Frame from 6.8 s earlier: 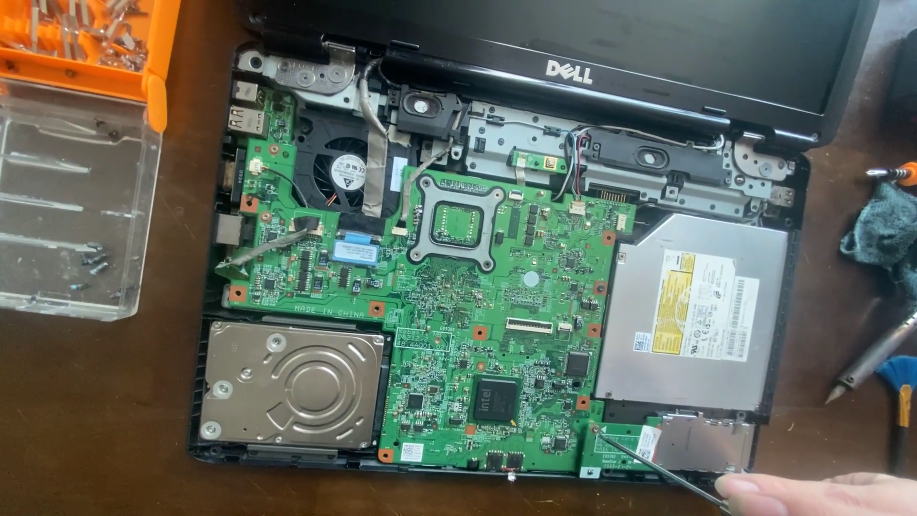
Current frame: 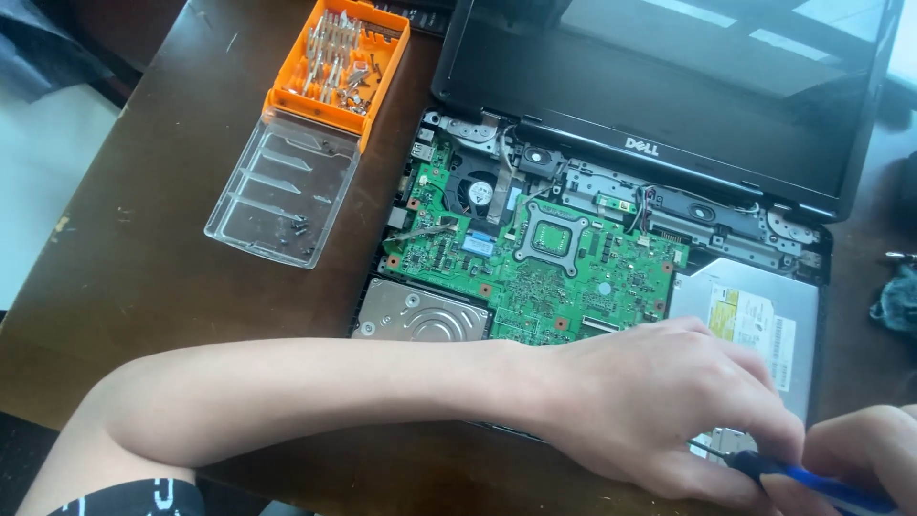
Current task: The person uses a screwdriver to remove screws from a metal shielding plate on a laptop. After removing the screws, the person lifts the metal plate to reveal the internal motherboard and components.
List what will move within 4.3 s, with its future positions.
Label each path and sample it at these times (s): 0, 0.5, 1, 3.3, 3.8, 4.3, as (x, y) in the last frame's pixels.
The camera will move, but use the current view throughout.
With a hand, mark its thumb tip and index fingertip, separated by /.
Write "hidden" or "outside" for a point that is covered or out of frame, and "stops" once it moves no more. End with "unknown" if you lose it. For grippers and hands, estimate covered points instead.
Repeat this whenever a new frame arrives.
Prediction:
blue and grey screwdriver: (785, 474) (785, 487) (809, 496) (829, 436) (821, 479) outside
left hand: (758, 497)/(783, 485) (754, 506)/(796, 487) (742, 497)/(811, 489) (783, 490)/(826, 467) (781, 508)/(808, 483) outside/(819, 506)

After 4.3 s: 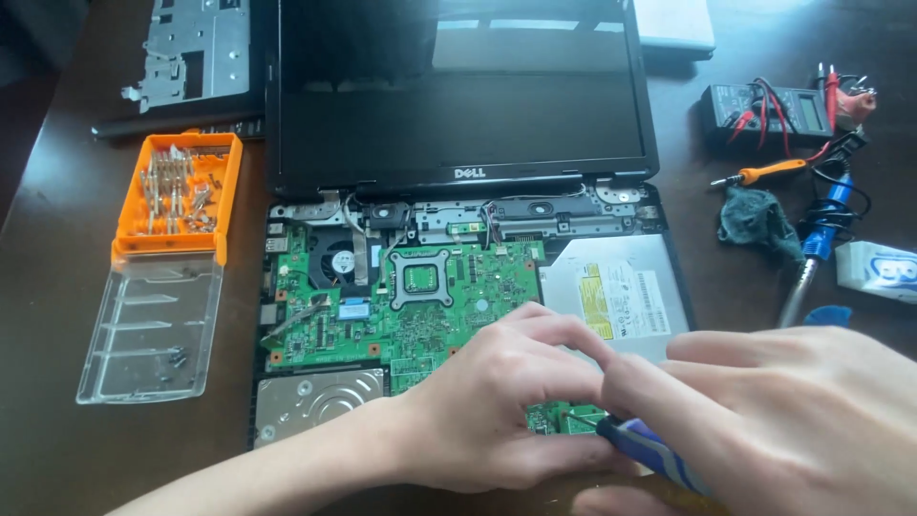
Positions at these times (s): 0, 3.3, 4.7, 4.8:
blue and grey screwdriver: (648, 449) (612, 363) (650, 387) (665, 381)
left hand: (623, 463)/(641, 437) (637, 428)/(577, 379) (630, 448)/(614, 381) (614, 459)/(625, 375)
right hand: (751, 440)/(765, 359) outside/(844, 208) (683, 418)/(682, 365) (717, 385)/(717, 325)

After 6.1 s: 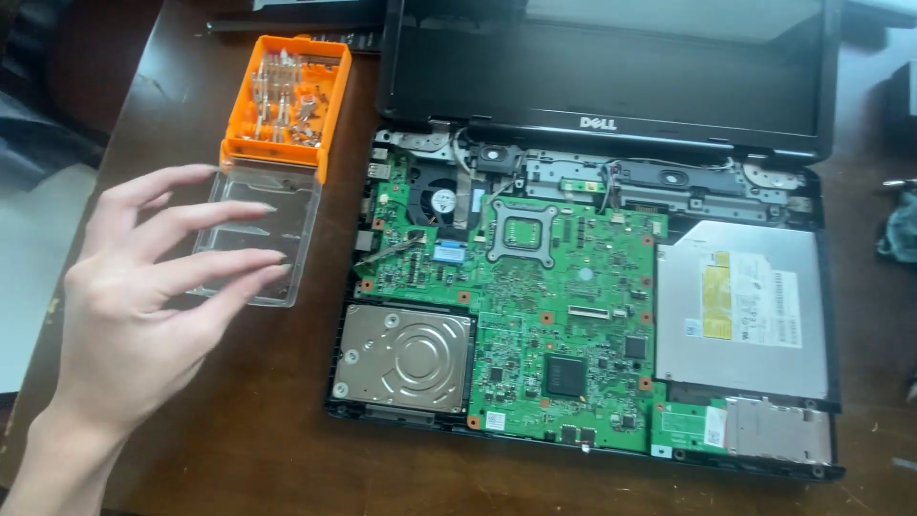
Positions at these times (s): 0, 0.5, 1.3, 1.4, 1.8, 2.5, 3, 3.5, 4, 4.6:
left hand: (291, 275)/(291, 269) (314, 273)/(304, 234) (535, 479)/(581, 441) (540, 445)/(599, 435) outside/(641, 467) (627, 504)/(654, 464) (668, 508)/(689, 457) (661, 510)/(685, 459) (664, 512)/(685, 457) (653, 498)/(682, 457)

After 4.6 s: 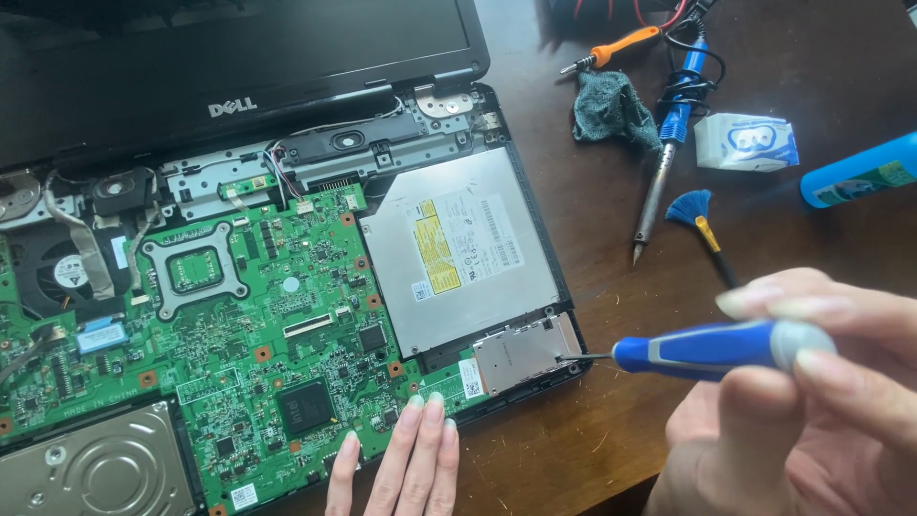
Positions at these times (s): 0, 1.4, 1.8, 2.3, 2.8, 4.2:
blue and grey screwdriver: (688, 353) (686, 379) (702, 343) (711, 384) (695, 398) (710, 374)
right hand: (785, 423)/(741, 343) (834, 403)/(822, 362) (876, 354)/(840, 326) (841, 437)/(831, 361) (807, 466)/(760, 365) (881, 419)/(787, 343)

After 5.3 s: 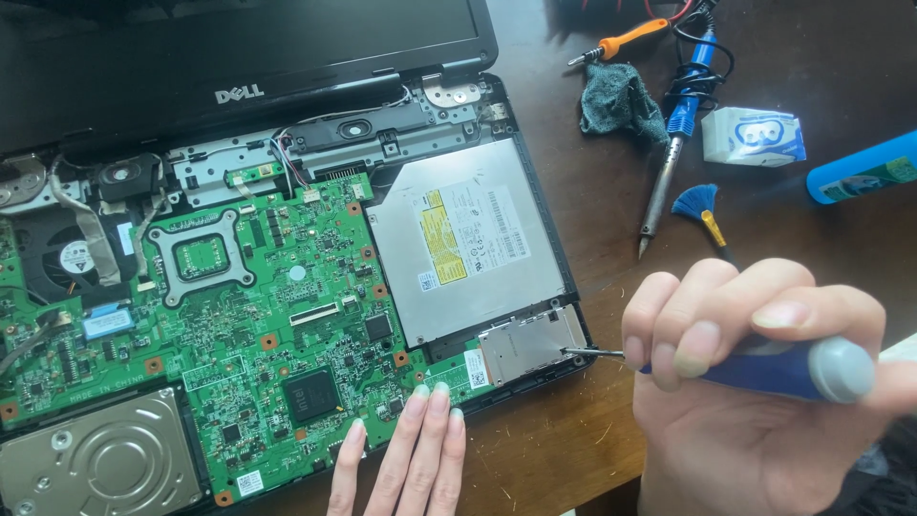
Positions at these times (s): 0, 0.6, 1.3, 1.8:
blue and grey screwdriver: (724, 365) (710, 369) (716, 390) (712, 397)
right hand: (904, 380)/(766, 333) (894, 417)/(753, 341) (905, 446)/(785, 342) (889, 479)/(777, 359)

